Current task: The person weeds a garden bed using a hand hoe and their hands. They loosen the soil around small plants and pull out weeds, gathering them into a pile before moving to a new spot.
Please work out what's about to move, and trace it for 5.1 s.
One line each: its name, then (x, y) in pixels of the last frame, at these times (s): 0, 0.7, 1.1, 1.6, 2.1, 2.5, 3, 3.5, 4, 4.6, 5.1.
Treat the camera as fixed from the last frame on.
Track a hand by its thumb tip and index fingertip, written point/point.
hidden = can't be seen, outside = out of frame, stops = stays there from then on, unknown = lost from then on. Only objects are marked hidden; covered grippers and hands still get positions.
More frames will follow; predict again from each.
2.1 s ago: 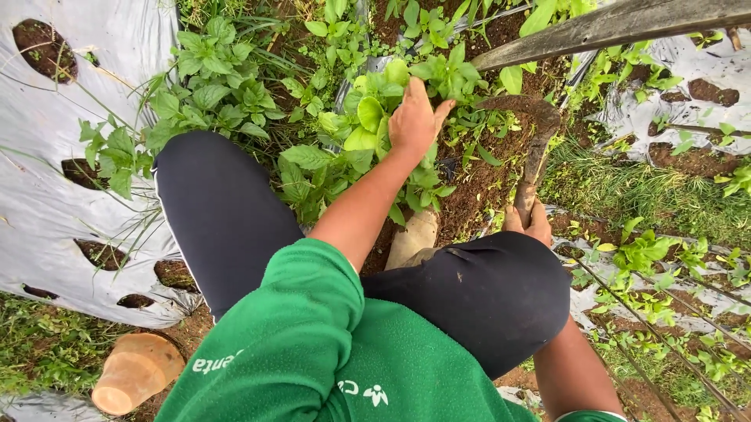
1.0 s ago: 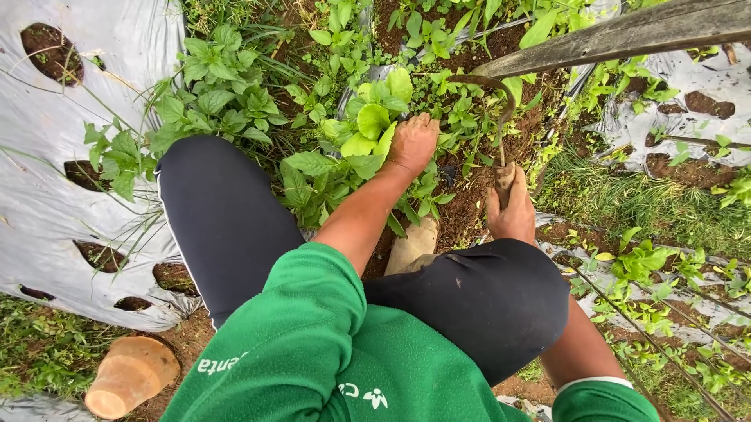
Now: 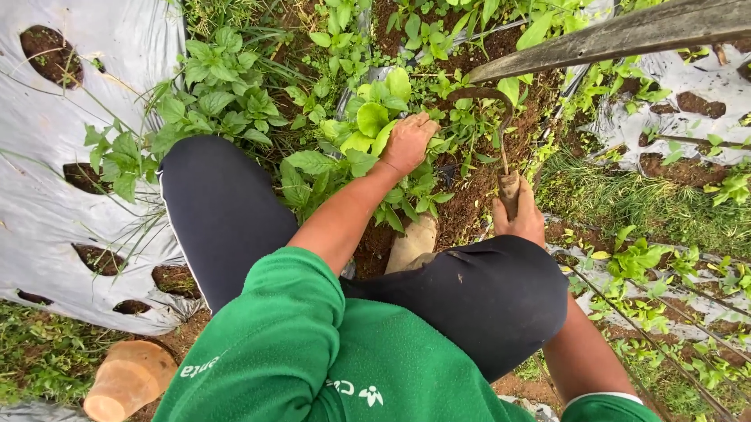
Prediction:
curved sickle with wooden handle: (505, 155) (551, 175) (554, 174) (554, 174) (562, 173) (563, 178) (571, 179) (562, 182) (553, 178) (549, 178) (537, 173)
bunch of leafy green weeds: (449, 124) (469, 107) (467, 110) (473, 115) (489, 135) (475, 136) (508, 136) (487, 137) (473, 133) (471, 110) (459, 128)
left hand: (433, 130)/(434, 132) (429, 96)/(459, 55) (444, 123)/(449, 109) (450, 100)/(452, 102) (474, 143)/(500, 110) (450, 126)/(462, 130) (497, 136)/(525, 101) (459, 124)/(472, 130) (467, 164)/(464, 113) (444, 116)/(461, 113) (449, 139)/(450, 118)
right hand: (494, 199)/(518, 176) (518, 223)/(543, 207) (517, 213)/(547, 203) (515, 215)/(544, 205) (521, 212)/(548, 204) (521, 217)/(549, 209) (524, 219)/(552, 212) (526, 220)/(552, 213) (518, 218)/(545, 210) (516, 224)/(539, 213) (509, 219)/(529, 207)

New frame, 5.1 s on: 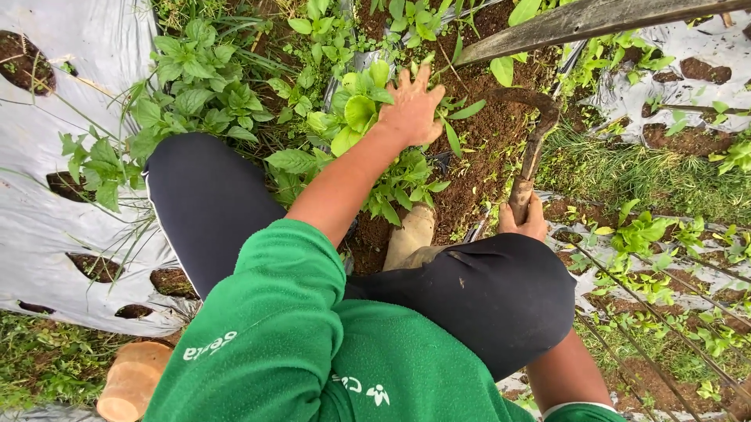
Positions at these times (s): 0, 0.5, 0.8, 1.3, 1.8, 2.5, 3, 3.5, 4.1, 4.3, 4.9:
curved sickle with wooden handle: (532, 156) (528, 156) (526, 156) (517, 149) (515, 148) (519, 153) (521, 154) (516, 155) (510, 156) (501, 150) (491, 135)
bunch of leafy green weeds: (447, 114) (447, 123) (446, 75) (405, 38) (428, 50) (445, 94) (443, 101) (439, 86) (401, 82) (406, 73) (390, 91)
left hand: (438, 126)/(437, 103) (411, 114)/(439, 107) (425, 82)/(433, 85) (403, 77)/(409, 54) (406, 93)/(415, 84) (421, 88)/(420, 71) (413, 112)/(424, 77) (406, 90)/(418, 71) (424, 101)/(404, 75) (407, 100)/(411, 56) (416, 106)/(409, 80)
right hand: (504, 205)/(524, 191) (502, 209)/(521, 194) (502, 208)/(521, 193) (498, 202)/(518, 186) (495, 201)/(518, 185) (495, 200)/(525, 186) (498, 203)/(527, 189) (497, 208)/(516, 191) (495, 202)/(524, 188) (488, 193)/(516, 175) (478, 187)/(507, 167)

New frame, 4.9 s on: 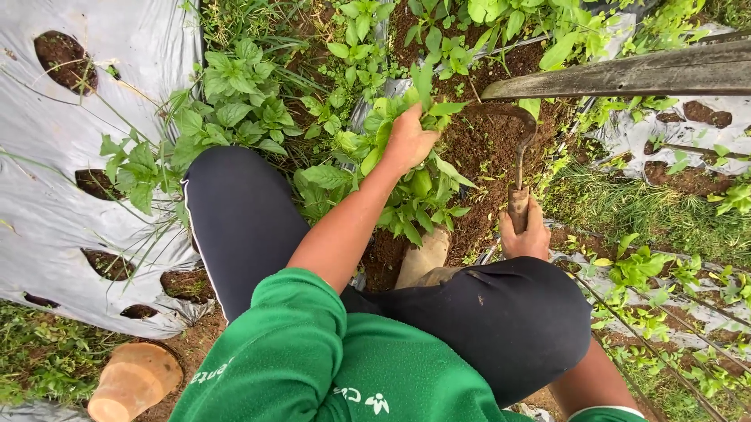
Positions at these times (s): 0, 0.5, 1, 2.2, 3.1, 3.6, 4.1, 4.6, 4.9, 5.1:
curved sickle with wooden handle: (520, 168) (429, 99) (422, 77) hidden (417, 71) stops
bunch of leafy green weeds: (422, 117) (360, 94) (330, 96) (312, 93) (319, 96) (325, 95) stops
left hand: (447, 134)/(441, 108) (376, 89)/(360, 83) (341, 88)/(325, 86) (326, 85)/(288, 83) (335, 94)/(301, 84) (339, 93)/(307, 84) (338, 104)/(308, 87) (345, 100)/(332, 85) stops
right hand: (497, 214)/(526, 197) (472, 158)/(484, 128) (462, 134)/(479, 115) (412, 69)/(412, 69) (401, 74)/(414, 65) (419, 61)/(425, 58) (429, 62)/(418, 69) (414, 65)/(411, 69) (423, 62)/(419, 67) (424, 65)/(423, 67)

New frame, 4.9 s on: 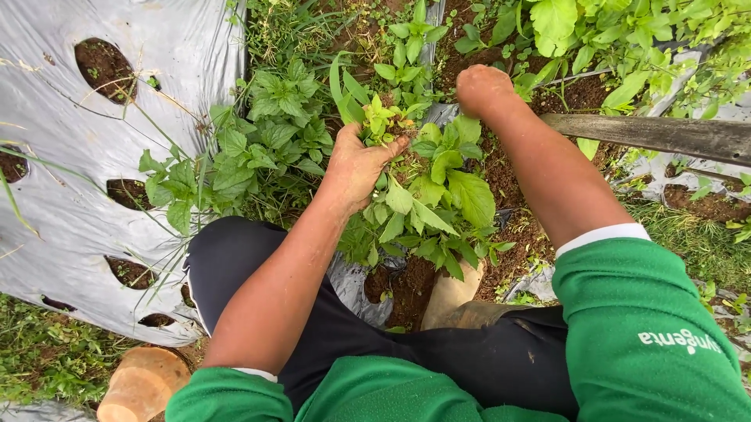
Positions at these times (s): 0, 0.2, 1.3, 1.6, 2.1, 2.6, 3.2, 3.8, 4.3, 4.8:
bunch of leafy green weeds: (386, 137) (388, 135) (393, 137) (403, 141) (403, 140) (410, 141) stops
left hand: (406, 141)/(391, 120) (404, 141)/(390, 121) (412, 141)/(396, 124) (424, 141)/(401, 119) (420, 138)/(403, 129) (426, 139)/(408, 130) (426, 143)/(399, 119) (425, 142)/(411, 130) stops
right hand: (477, 94)/(472, 98) (478, 96)/(476, 98) (472, 106)/(487, 107) (511, 106)/(500, 112) (494, 141)/(493, 144) (522, 171)/(524, 171) (519, 148)/(525, 159) (502, 176)/(506, 153) (505, 178)/(504, 173) (484, 158)/(486, 159)

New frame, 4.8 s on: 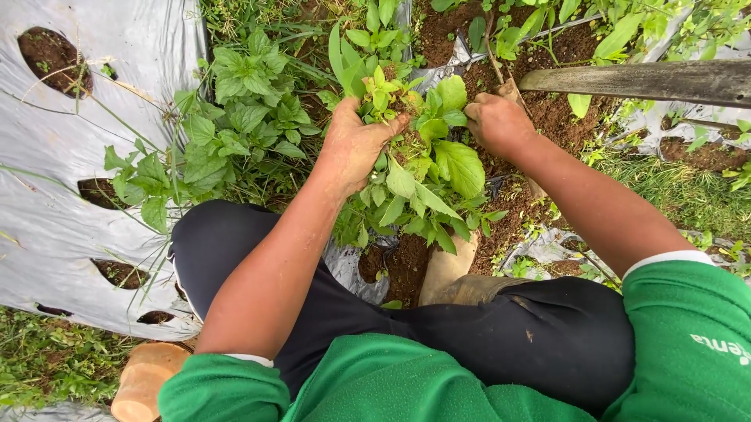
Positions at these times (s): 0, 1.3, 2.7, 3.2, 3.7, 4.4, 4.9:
bunch of leafy green weeds: (387, 116) (395, 122) (281, 242) (74, 241) hidden hidden hidden
left hand: (407, 109)/(390, 103) (404, 117)/(388, 115) (153, 265)/(136, 193) (29, 260)/(53, 179) unknown
right hand: (472, 125)/(475, 126) (491, 120)/(497, 117) (311, 256)/(334, 216) (11, 175)/(127, 188) unknown

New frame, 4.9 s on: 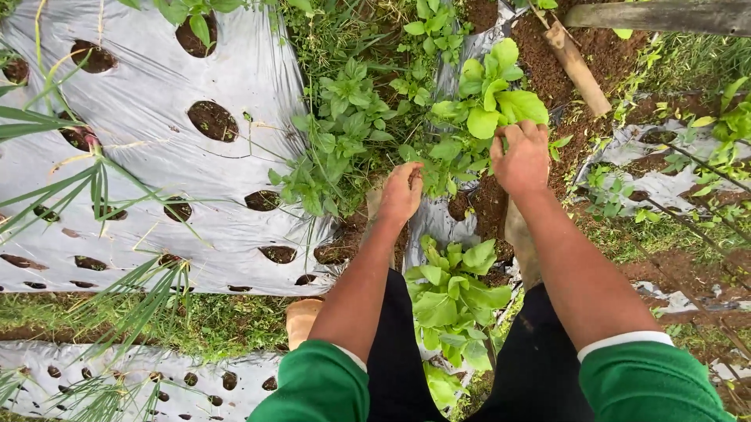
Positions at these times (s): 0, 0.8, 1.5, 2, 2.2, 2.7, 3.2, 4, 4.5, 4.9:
curved sickle with wooden handle: (552, 34) (552, 34) (542, 18) (491, 57) (436, 109) (340, 211) (340, 297) outside hidden hidden
left hand: (417, 179)/(422, 167) (428, 164)/(417, 155) (380, 177)/(384, 157) (363, 184)/(369, 171) (342, 187)/(342, 173) (228, 249)/(198, 214) (219, 358)/(220, 333) outside unknown
right hand: (505, 138)/(501, 134) (579, 94)/(590, 70) (562, 76)/(577, 62) (500, 130)/(520, 122) (443, 185)/(458, 178) (345, 292)/(367, 288) (341, 395)/(376, 387) outside unknown

